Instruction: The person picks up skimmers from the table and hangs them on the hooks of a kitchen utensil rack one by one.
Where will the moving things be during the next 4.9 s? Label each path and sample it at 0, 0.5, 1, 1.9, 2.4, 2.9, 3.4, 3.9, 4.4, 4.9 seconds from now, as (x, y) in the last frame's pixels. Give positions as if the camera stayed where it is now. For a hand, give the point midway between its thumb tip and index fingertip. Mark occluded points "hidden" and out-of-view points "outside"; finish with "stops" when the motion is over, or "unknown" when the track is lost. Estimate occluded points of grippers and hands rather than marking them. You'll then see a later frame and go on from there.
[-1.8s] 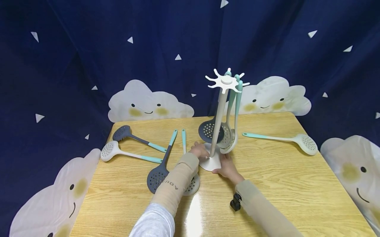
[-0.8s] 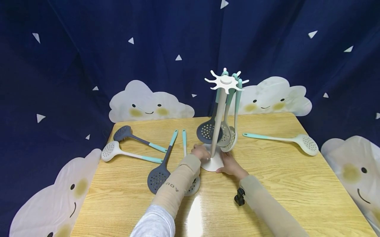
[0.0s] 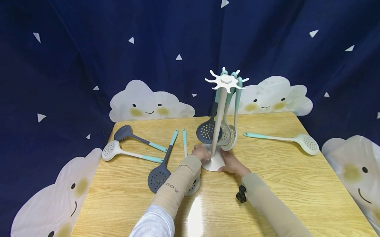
left hand: (208, 155) (208, 155) (209, 161) (211, 130) (209, 102) (212, 90) (216, 89) stops
right hand: (221, 158) (221, 157) (221, 159) (240, 144) (256, 127) (257, 130) (257, 133) (259, 137) (260, 137) (261, 141)

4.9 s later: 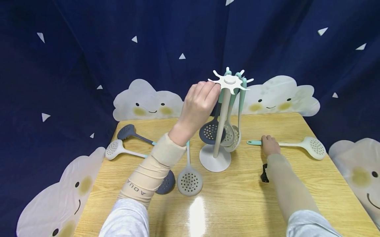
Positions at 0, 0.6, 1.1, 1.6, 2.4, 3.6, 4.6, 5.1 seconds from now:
white skimmer with teal handle: (289, 144) (290, 143) (287, 130) (277, 122) (265, 120) (255, 121) (244, 121) (241, 122)
right hand: (265, 142) (265, 140) (267, 123) (266, 113) (265, 103) (255, 105) (246, 106) (242, 107)

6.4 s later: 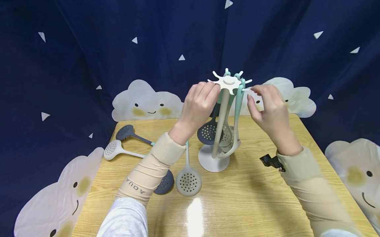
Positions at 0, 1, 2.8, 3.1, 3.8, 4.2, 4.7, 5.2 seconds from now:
white skimmer with teal handle: (188, 165) (188, 165) (188, 165) (188, 164) (187, 164) (187, 159) (192, 141) (192, 122)
left hand: (218, 88) (218, 88) (189, 141) (188, 143) (188, 143) (191, 139) (195, 120) (195, 105)
right hand: (252, 92) (251, 81) (251, 82) unknown

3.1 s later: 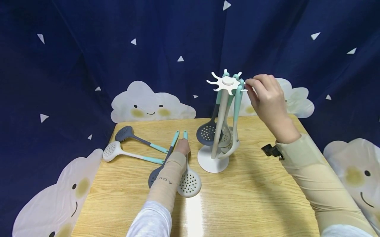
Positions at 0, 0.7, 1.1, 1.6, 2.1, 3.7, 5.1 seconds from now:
white skimmer with teal handle: (187, 165) (187, 165) (187, 160) (191, 141) (191, 123) (218, 133) (222, 131)
left hand: (188, 144) (187, 144) (190, 140) (194, 121) (193, 106) (222, 124) (225, 121)

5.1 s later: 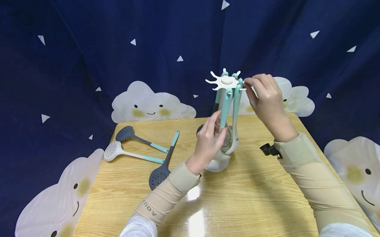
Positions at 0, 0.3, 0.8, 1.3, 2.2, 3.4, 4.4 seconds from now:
dark gray skimmer with teal handle: (166, 161) (166, 161) (166, 161) (166, 161) (166, 161) (168, 160) (173, 147)
left hand: (225, 120) (225, 120) (218, 119) (197, 113) (180, 132) (176, 145) (182, 132)

